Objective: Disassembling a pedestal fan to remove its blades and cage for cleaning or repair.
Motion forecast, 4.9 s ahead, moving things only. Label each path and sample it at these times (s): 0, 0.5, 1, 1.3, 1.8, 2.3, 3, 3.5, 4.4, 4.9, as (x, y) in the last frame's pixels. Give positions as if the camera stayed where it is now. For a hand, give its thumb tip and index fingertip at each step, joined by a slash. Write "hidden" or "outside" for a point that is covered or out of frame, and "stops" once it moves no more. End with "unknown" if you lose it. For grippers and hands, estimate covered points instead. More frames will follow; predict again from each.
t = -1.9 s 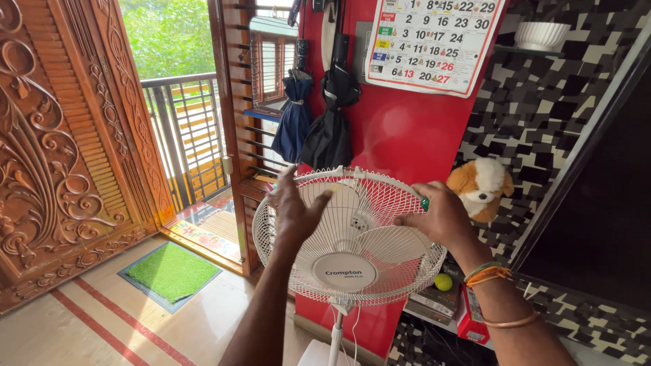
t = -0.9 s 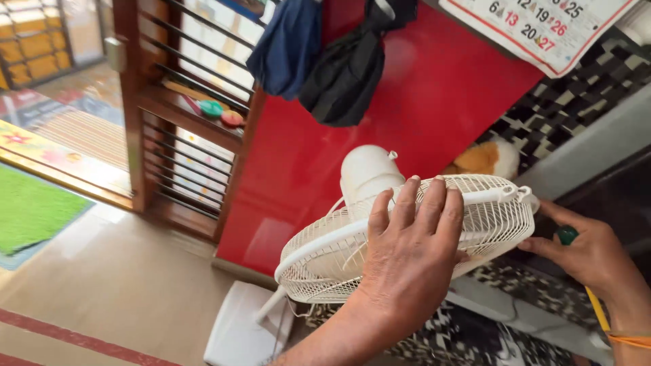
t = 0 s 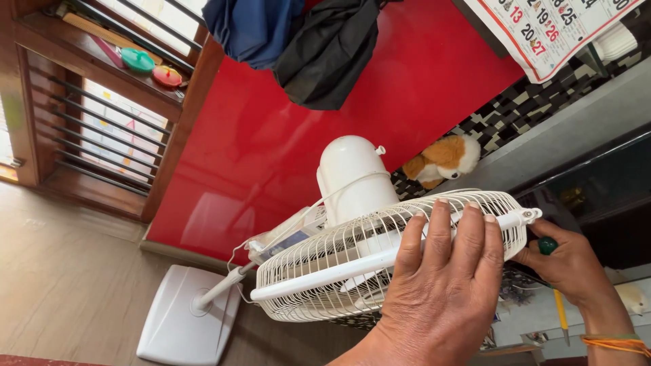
white pedestal fan: (361, 224) (358, 211) (343, 194) (339, 198) (321, 192) (325, 194) (322, 193) (330, 193) (322, 188) (324, 193)
white front wire grille: (381, 283) (445, 279) (569, 312) (593, 335) (458, 289) (454, 288) (458, 290) (476, 302) (446, 288) (447, 302)
white plastic rim ring: (392, 254) (435, 256) (572, 286) (597, 310) (461, 266) (457, 267) (461, 265) (472, 295) (442, 283) (452, 291)
green and yellow screwdriver: (555, 285) (587, 271) (627, 238) (638, 251) (629, 257) (621, 255) (627, 267) (632, 298) (646, 299) (646, 319)
left hand: (483, 273)/(486, 219) (504, 296)/(506, 220) (228, 331)/(265, 308) (289, 339)/(303, 307) (318, 328)/(334, 275) (317, 326)/(329, 281) (329, 326)/(344, 277) (352, 330)/(359, 279) (298, 328)/(316, 291) (309, 346)/(320, 301)
right hand: (510, 250)/(511, 225) (532, 254)/(541, 198) (595, 270)/(622, 200) (611, 291)/(639, 218) (606, 288)/(630, 223) (599, 289)/(616, 212) (599, 287)/(621, 235) (612, 291)/(634, 261) (627, 294)/(645, 260) (627, 296)/(600, 262)

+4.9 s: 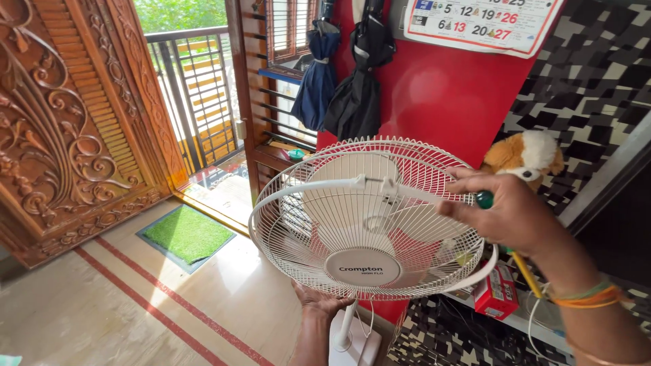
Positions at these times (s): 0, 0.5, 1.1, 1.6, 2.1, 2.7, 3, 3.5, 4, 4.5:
white front wire grille: (366, 247) (353, 265) (284, 349) outside outside outside outside outside outside outside
white plastic rim ring: (372, 240) (321, 354) outside outside outside outside outside outside outside outside
green and yellow screwdriver: (511, 249) (469, 256) (370, 337) outside outside outside outside outside outside outside
left hand: (290, 273)/(322, 265) (269, 299)/(311, 286) outside outside outside outside outside unknown
right hand: (443, 210)/(449, 194) (409, 217)/(413, 201) (316, 298)/(317, 298) (210, 339)/(215, 330) outside/(137, 355) outside outside outside outside outside

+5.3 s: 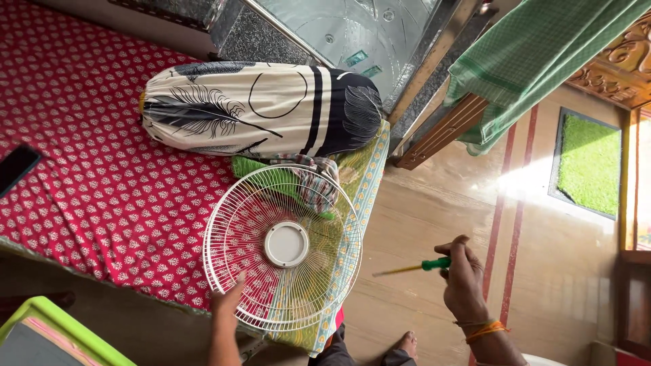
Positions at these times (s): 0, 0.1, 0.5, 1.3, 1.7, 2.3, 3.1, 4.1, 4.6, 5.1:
green and yellow screwdriver: (419, 266) (412, 258) (349, 229) (364, 188) (360, 182) hidden hidden hidden hidden hidden
left hand: (245, 272)/(220, 285) (271, 259)/(237, 270) (353, 230)/(355, 232) (374, 201)/(375, 199) (377, 196)/(374, 190) (531, 234)/(527, 235) outside unknown
right hand: (461, 238)/(442, 252) (460, 237)/(439, 246) (360, 252)/(357, 240) (374, 209)/(377, 202) (374, 199)/(376, 198) (559, 244)/(553, 234) outside outside outside outside

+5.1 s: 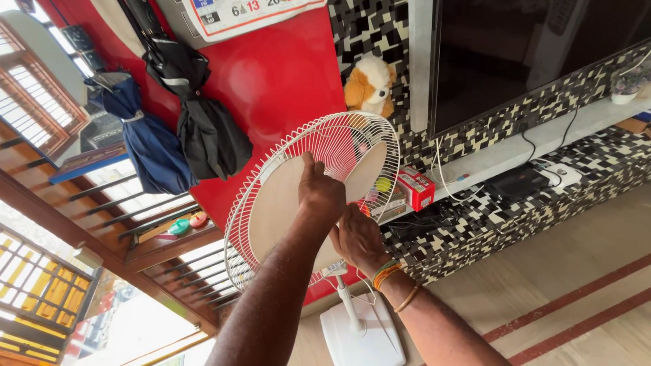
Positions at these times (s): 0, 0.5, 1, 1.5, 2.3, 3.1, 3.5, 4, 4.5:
left hand: (338, 205)/(327, 202) (338, 198)/(329, 204) (333, 197)/(328, 206) (332, 195)/(327, 199) (333, 197)/(328, 204) (328, 198)/(324, 204) stops
right hand: (329, 223)/(343, 213) (333, 223)/(343, 212) (331, 221)/(341, 220) (344, 216)/(344, 234) (346, 210)/(342, 241) (350, 213)/(350, 232) (342, 236)/(349, 226) (340, 232)/(346, 212) (341, 233)/(347, 217)

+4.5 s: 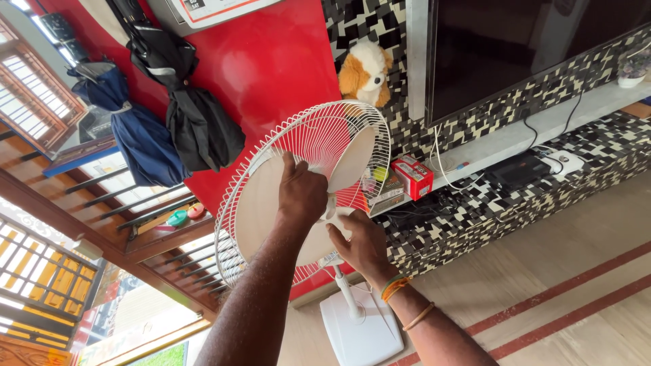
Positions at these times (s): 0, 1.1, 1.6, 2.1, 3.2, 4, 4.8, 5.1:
right hand: (330, 227)/(336, 211) (323, 226)/(334, 204) (323, 228)/(333, 208) (318, 226)/(334, 199) (336, 207)/(332, 227) (321, 215)/(334, 213) (316, 217)/(331, 202) (314, 217)/(325, 201)

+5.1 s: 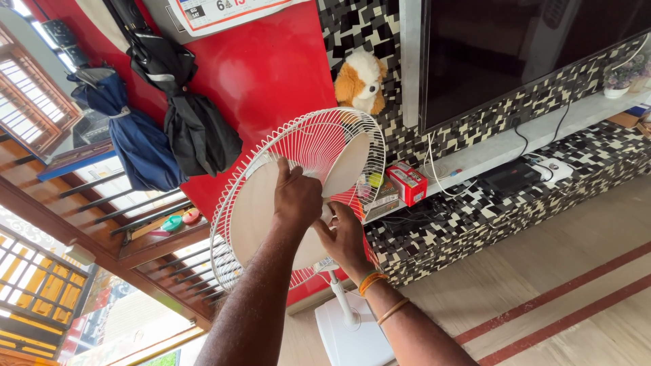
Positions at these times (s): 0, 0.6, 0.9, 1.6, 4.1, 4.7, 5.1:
small white blade cap: (328, 213) (328, 210) (326, 213) (327, 212) outside stops
left hand: (311, 194)/(308, 199) (309, 196)/(306, 201) (310, 196)/(307, 199) (310, 195)/(306, 198) (324, 265)/(310, 244) outside outside
right hand: (311, 220)/(321, 205) (334, 211)/(329, 233) (316, 228)/(330, 206) (315, 229)/(334, 201) outside outside outside

